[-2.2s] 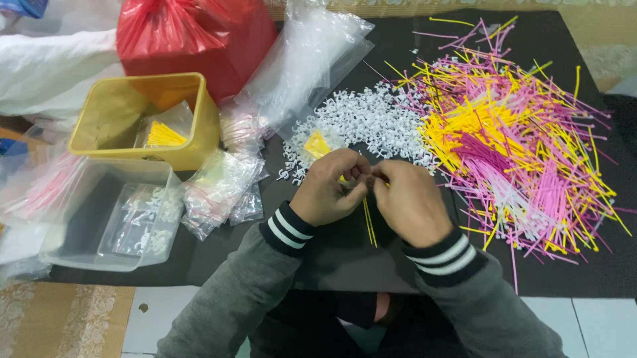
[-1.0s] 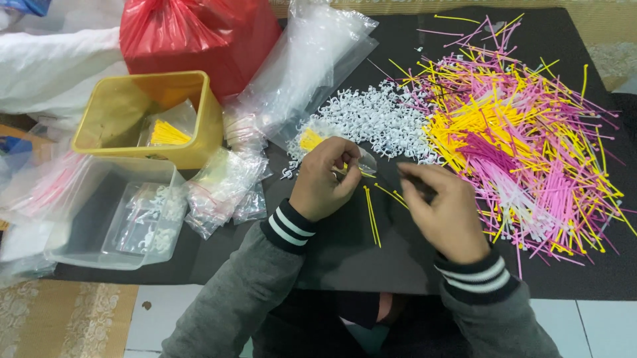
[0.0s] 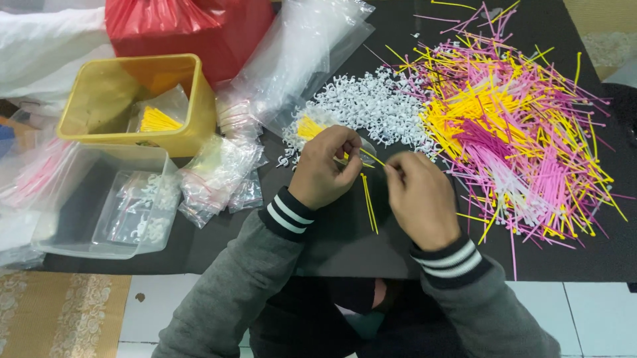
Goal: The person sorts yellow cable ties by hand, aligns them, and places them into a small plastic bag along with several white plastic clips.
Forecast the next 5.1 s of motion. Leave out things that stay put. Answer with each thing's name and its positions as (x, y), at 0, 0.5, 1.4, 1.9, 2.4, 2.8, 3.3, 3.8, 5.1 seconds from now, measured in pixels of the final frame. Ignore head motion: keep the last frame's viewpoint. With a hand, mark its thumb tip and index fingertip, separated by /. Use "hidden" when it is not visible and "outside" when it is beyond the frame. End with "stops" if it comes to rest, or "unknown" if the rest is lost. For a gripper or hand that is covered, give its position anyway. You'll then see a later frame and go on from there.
small clear bag of yellow cable ties: (318, 133) (317, 132) (313, 136) (315, 135) (316, 136) (312, 134) (313, 134) (314, 134) (344, 139)
pair of yellow cable ties: (369, 203) (369, 203) (383, 193) (373, 181) (371, 184) (359, 176) hidden hidden hidden
yellow cable tie: (400, 187) (400, 187) (386, 174) hidden hidden hidden (370, 155) (376, 159) hidden
left hand: (357, 154)/(356, 145) (355, 149)/(354, 142) (357, 155)/(354, 146) (357, 155)/(354, 146) (357, 156)/(356, 146) (356, 154)/(354, 144) (353, 151)/(351, 143) (357, 153)/(356, 144) (353, 136)/(353, 132)
right hand: (389, 168)/(393, 167) (368, 211)/(416, 184) (401, 186)/(407, 185) (381, 180)/(396, 169) (389, 190)/(389, 186) (362, 152)/(362, 144) (362, 182)/(370, 180) (374, 184)/(378, 180) (369, 140)/(379, 125)

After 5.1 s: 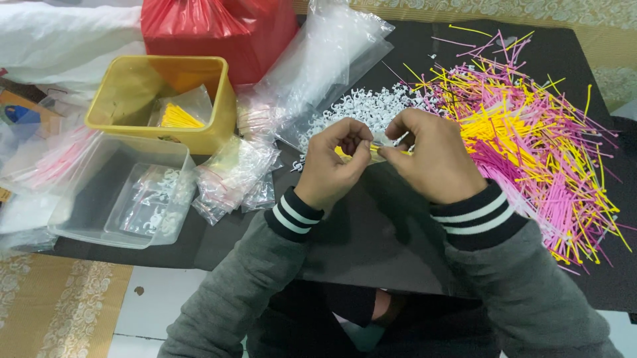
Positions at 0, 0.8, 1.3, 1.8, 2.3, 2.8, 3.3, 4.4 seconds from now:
small clear bag of yellow cable ties: (358, 147) (386, 132) (433, 147) (421, 140) (445, 150) (435, 159) (423, 207) (395, 211)
left hand: (368, 145)/(368, 141) (394, 103)/(398, 71) (391, 146)/(412, 135) (397, 156)/(406, 152) (405, 161)/(411, 154) (403, 160)/(418, 145) (391, 192)/(418, 168) (376, 225)/(371, 196)
right hand: (383, 149)/(393, 135) (423, 139)/(434, 125) (456, 137)/(449, 118) (452, 123)/(459, 113) (512, 96)/(523, 81) (447, 151)/(429, 121) (439, 212)/(436, 193) (411, 206)/(424, 192)

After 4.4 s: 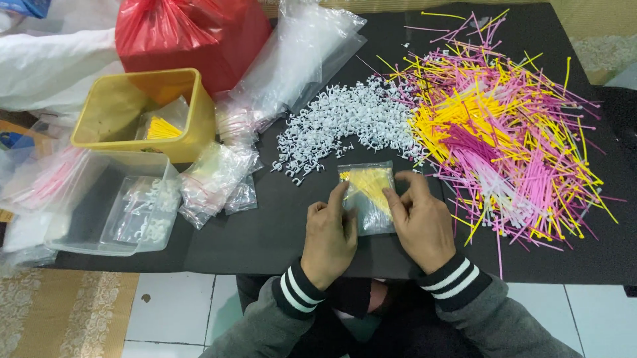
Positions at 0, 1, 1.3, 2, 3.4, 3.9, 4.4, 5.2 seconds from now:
small clear bag of yellow cable ties: (368, 198) (365, 191) (364, 191) (366, 194) (161, 119) (169, 111) stops
bunch of magenta cable ties: hidden hidden hidden hidden hidden (465, 124) (465, 124) (453, 141)
left hand: (355, 213)/(349, 186) (361, 217)/(355, 178) (361, 216)/(355, 176) (359, 215)/(358, 198) (144, 111)/(130, 104) (232, 125)/(212, 110) (420, 195)/(415, 177) (424, 165)/(420, 160)
right hand: (388, 193)/(401, 179) (368, 223)/(373, 179) (367, 223)/(373, 179) (375, 217)/(367, 198) (139, 99)/(173, 101) (262, 149)/(271, 133) (454, 201)/(462, 185) (451, 145)/(467, 129)

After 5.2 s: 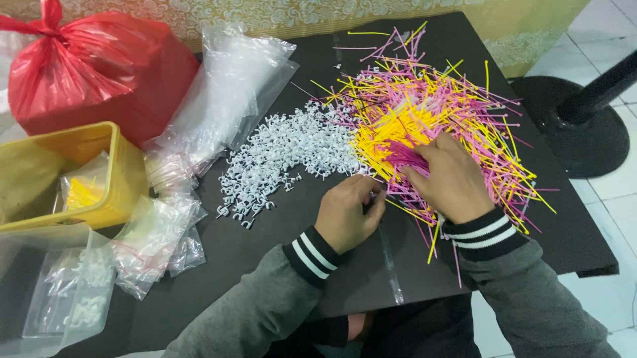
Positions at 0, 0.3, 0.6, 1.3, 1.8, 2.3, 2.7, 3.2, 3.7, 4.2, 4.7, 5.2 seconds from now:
bunch of magenta cable ties: (406, 157) (405, 155) (407, 149) (407, 144) (379, 147) (357, 143) (362, 146) (363, 145) (378, 154) (378, 149) (381, 153) (382, 153)
left hand: (382, 197)/(377, 193) (380, 196)/(376, 191) (380, 198)/(378, 190) (413, 162)/(411, 160) (390, 158)/(398, 166) (362, 152)/(371, 158) (367, 155)/(375, 162) (368, 154)/(377, 162) (382, 159)/(393, 159) (383, 158)/(396, 163) (382, 162)/(393, 171) (382, 163)/(392, 172)
right hand: (405, 171)/(417, 152) (402, 163)/(410, 151) (409, 156)/(413, 147) (412, 147)/(409, 145) (440, 126)/(435, 106) (411, 158)/(422, 143) (406, 154)/(411, 145) (413, 139)/(418, 135) (393, 143)/(386, 139) (393, 142)/(387, 139) (394, 148)/(390, 137) (401, 148)/(400, 140)

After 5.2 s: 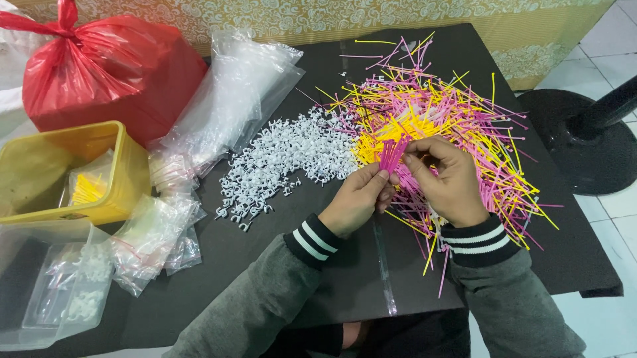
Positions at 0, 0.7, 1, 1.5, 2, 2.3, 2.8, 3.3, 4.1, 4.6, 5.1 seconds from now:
bunch of magenta cable ties: (389, 162) (385, 162) (396, 168) (392, 181) (374, 161) (375, 162) (374, 160) (369, 157) (384, 168) (363, 160) (361, 160)
left hand: (388, 173)/(397, 183) (383, 172)/(391, 183) (393, 179)/(401, 191) (398, 182)/(404, 194) (375, 172)/(385, 170) (378, 174)/(387, 171) (378, 173)/(388, 171) (374, 165)/(384, 168) (389, 168)/(403, 173) (365, 159)/(375, 163) (366, 160)/(377, 161)
right hand: (407, 159)/(406, 152) (447, 150)/(442, 131) (412, 155)/(395, 144) (399, 162)/(386, 158) (409, 164)/(421, 150) (409, 161)/(418, 153) (414, 151)/(421, 146) (417, 141)/(422, 135) (400, 139)/(377, 138) (407, 148)/(413, 140) (407, 145)/(412, 141)

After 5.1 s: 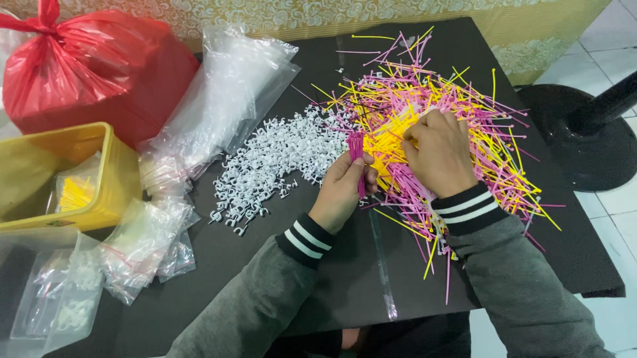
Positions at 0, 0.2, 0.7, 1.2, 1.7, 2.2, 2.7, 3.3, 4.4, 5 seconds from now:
bunch of magenta cable ties: (356, 159) (357, 159) (355, 160) (354, 165) (353, 161) (355, 160) (375, 169) (374, 170) (364, 167) (373, 171)
left hand: (362, 160)/(373, 161) (361, 160)/(372, 162) (358, 159)/(370, 158) (354, 156)/(367, 157) (354, 158)/(366, 161) (357, 159)/(368, 164) (376, 163)/(391, 162) (377, 165)/(389, 172) (368, 163)/(378, 165) (376, 166)/(389, 169)
right hand: (404, 144)/(409, 140) (407, 142)/(411, 141) (379, 152)/(382, 149) (396, 178)/(398, 166) (425, 174)/(438, 166) (434, 152)/(439, 152) (382, 145)/(379, 147) (391, 137)/(378, 126) (418, 152)/(422, 148) (386, 151)/(386, 143)

